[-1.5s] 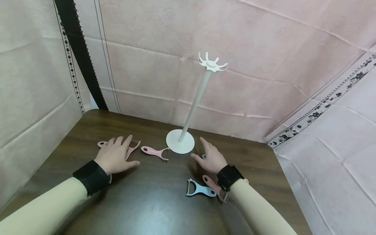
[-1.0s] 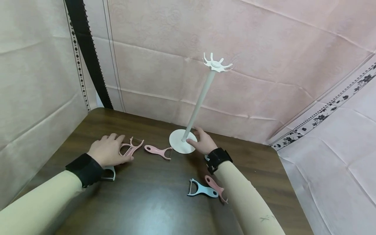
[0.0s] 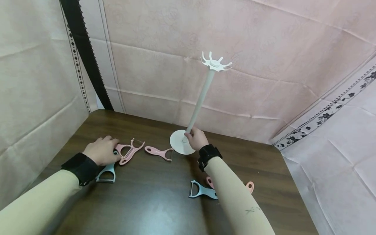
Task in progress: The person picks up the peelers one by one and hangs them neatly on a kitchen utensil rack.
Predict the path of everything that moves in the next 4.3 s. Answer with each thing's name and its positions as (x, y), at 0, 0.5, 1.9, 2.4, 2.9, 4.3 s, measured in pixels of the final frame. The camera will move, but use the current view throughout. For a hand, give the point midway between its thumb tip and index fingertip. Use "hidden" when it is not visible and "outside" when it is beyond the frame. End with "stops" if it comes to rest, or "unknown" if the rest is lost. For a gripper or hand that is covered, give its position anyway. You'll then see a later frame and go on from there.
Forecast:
pink peeler: (120, 148) (125, 147) (113, 145) (118, 134) (125, 124) (177, 78)
left hand: (118, 149) (117, 148) (107, 154) (115, 138) (122, 126) (175, 79)

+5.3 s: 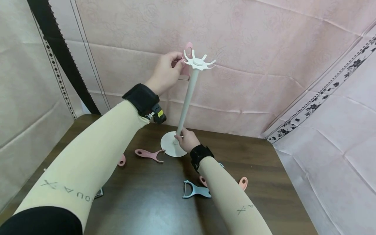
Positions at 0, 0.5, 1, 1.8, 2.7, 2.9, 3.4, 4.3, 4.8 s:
pink peeler: (186, 63) (188, 64) (189, 70) stops
pink peeler: (122, 160) (122, 160) (122, 160) (122, 160) (122, 160) (121, 154) (122, 155) (126, 154) (127, 150)
left hand: (184, 60) (186, 63) (185, 70) (154, 94) (123, 143) (121, 146) (120, 149) (118, 153) (117, 150)

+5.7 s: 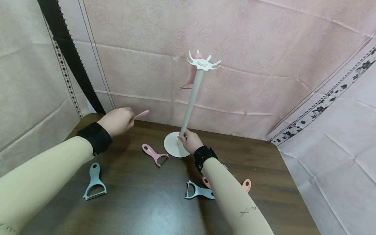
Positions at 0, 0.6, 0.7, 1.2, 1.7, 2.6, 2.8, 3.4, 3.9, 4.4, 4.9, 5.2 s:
pink peeler: (136, 117) (145, 100) (148, 99) (159, 86) (172, 70) (181, 61) (181, 61) (182, 62) (185, 70) (186, 73) (185, 76) (185, 76)
left hand: (131, 122) (142, 104) (145, 102) (157, 93) (169, 79) (177, 69) (177, 68) (178, 70) (179, 80) (178, 86) (157, 102) (144, 134)

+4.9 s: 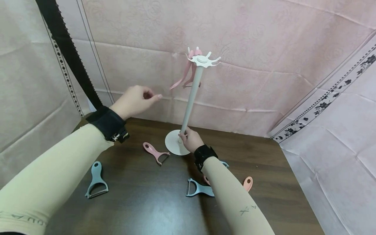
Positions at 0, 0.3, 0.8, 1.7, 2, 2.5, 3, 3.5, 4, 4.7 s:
pink peeler: (156, 153) (156, 153) (156, 154) (156, 154) (154, 153) (155, 154) (149, 151) (135, 128) (130, 120) (145, 95)
left hand: (156, 100) (144, 133) (150, 151) (155, 152) (153, 154) (153, 155) (147, 152) (132, 130) (127, 122) (143, 98)
right hand: (179, 133) (178, 133) (179, 133) (179, 133) (179, 133) (179, 133) (179, 133) (176, 137) (173, 143) (173, 144)

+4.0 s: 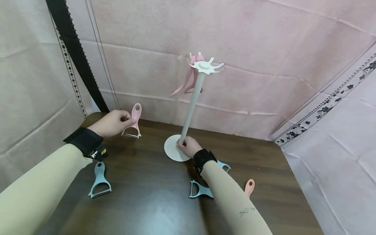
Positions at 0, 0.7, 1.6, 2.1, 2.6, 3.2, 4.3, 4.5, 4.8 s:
pink peeler: (135, 121) (150, 96) (165, 81) (172, 81) (176, 80) (179, 79) stops
left hand: (132, 123) (149, 99) (163, 86) (170, 84) (175, 84) (178, 82) (179, 85) (178, 85) (175, 86)

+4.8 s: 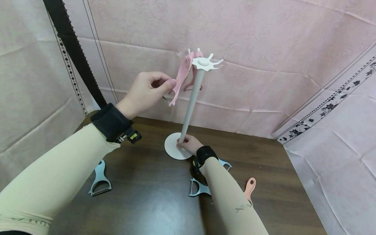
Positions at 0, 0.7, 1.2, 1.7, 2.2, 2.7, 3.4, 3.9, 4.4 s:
light blue peeler: (100, 177) (100, 177) (100, 177) (102, 175) (102, 176) (104, 175) (109, 173) (108, 170) (118, 134)
left hand: (173, 83) (143, 104) (120, 141) (100, 168) (97, 174) (101, 173) (109, 172) (109, 169) (117, 136)

